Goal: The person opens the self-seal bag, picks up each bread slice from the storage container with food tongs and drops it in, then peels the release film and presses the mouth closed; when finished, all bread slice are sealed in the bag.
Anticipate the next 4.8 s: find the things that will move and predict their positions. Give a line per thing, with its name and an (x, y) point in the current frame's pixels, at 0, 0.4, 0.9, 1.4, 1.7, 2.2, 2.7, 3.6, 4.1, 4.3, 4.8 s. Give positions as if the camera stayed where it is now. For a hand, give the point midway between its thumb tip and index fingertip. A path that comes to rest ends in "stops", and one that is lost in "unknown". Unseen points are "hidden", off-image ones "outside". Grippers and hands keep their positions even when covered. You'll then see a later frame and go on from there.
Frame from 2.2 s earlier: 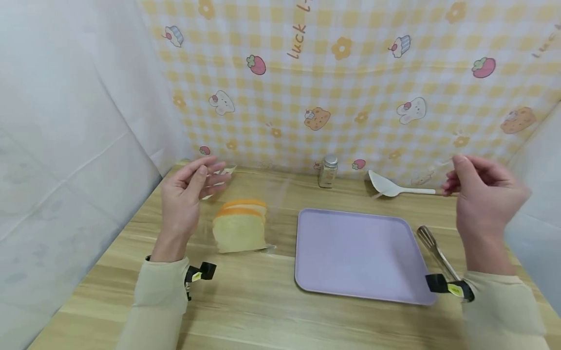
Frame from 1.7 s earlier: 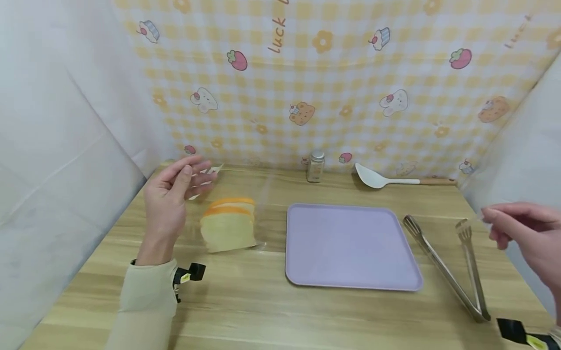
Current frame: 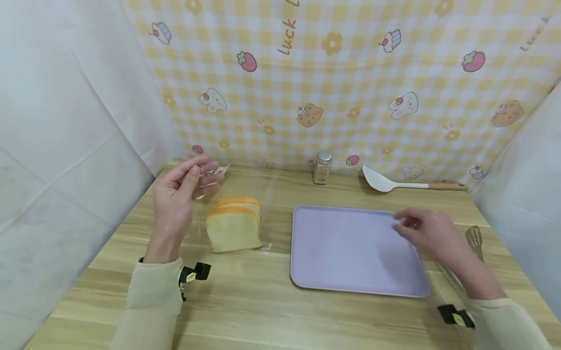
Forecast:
clear self-seal bag with bread slices: (235, 221) (235, 221) (234, 221) (236, 221) (237, 222) (242, 220) (241, 221) (246, 220) (246, 220) (248, 218) (250, 223)
left hand: (199, 161) (200, 161) (197, 161) (192, 163) (192, 169) (198, 182) (198, 181) (201, 189) (201, 188) (200, 187) (191, 187)
right hand: (391, 225) (292, 192) (263, 181) (269, 179) (270, 177) (273, 175) (276, 181) (278, 179) (281, 181) (282, 181) (292, 179)

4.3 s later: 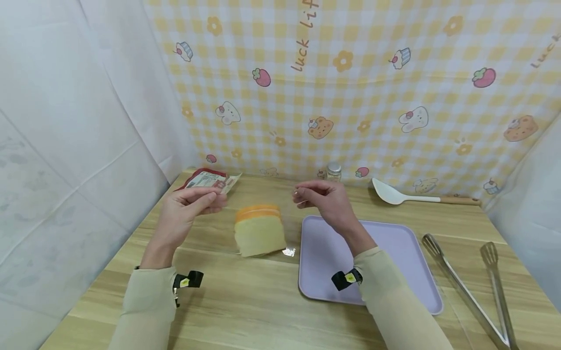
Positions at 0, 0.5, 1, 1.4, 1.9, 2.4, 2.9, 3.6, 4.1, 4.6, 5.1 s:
clear self-seal bag with bread slices: (259, 227) (262, 231) (264, 230) (265, 231) (259, 231) (261, 226) (263, 223) (268, 214) (253, 225) (255, 231) (260, 227)
left hand: (215, 195) (207, 195) (202, 197) (202, 197) (192, 194) (196, 189) (206, 180) (220, 176) (233, 181) (237, 185) (234, 197)
right hand: (293, 191) (303, 189) (318, 191) (319, 193) (316, 194) (306, 188) (311, 180) (321, 183) (289, 191) (242, 195) (247, 192)

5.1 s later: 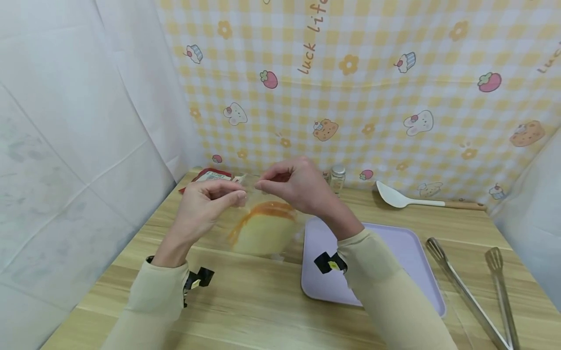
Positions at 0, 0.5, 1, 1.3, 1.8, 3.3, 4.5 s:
clear self-seal bag with bread slices: (264, 225) (253, 232) (256, 226) (235, 223) (235, 222) (252, 215) (254, 248)
left hand: (239, 195) (242, 196) (234, 192) (219, 186) (215, 183) (205, 181) (223, 211)
right hand: (253, 189) (247, 210) (260, 210) (277, 213) (271, 219) (298, 200) (291, 228)

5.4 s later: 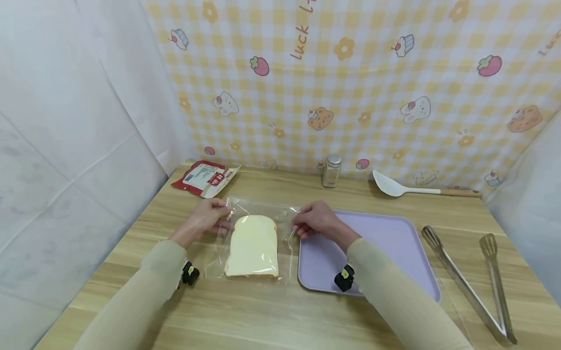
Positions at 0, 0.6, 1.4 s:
right hand: (289, 224) (289, 223) (294, 213)

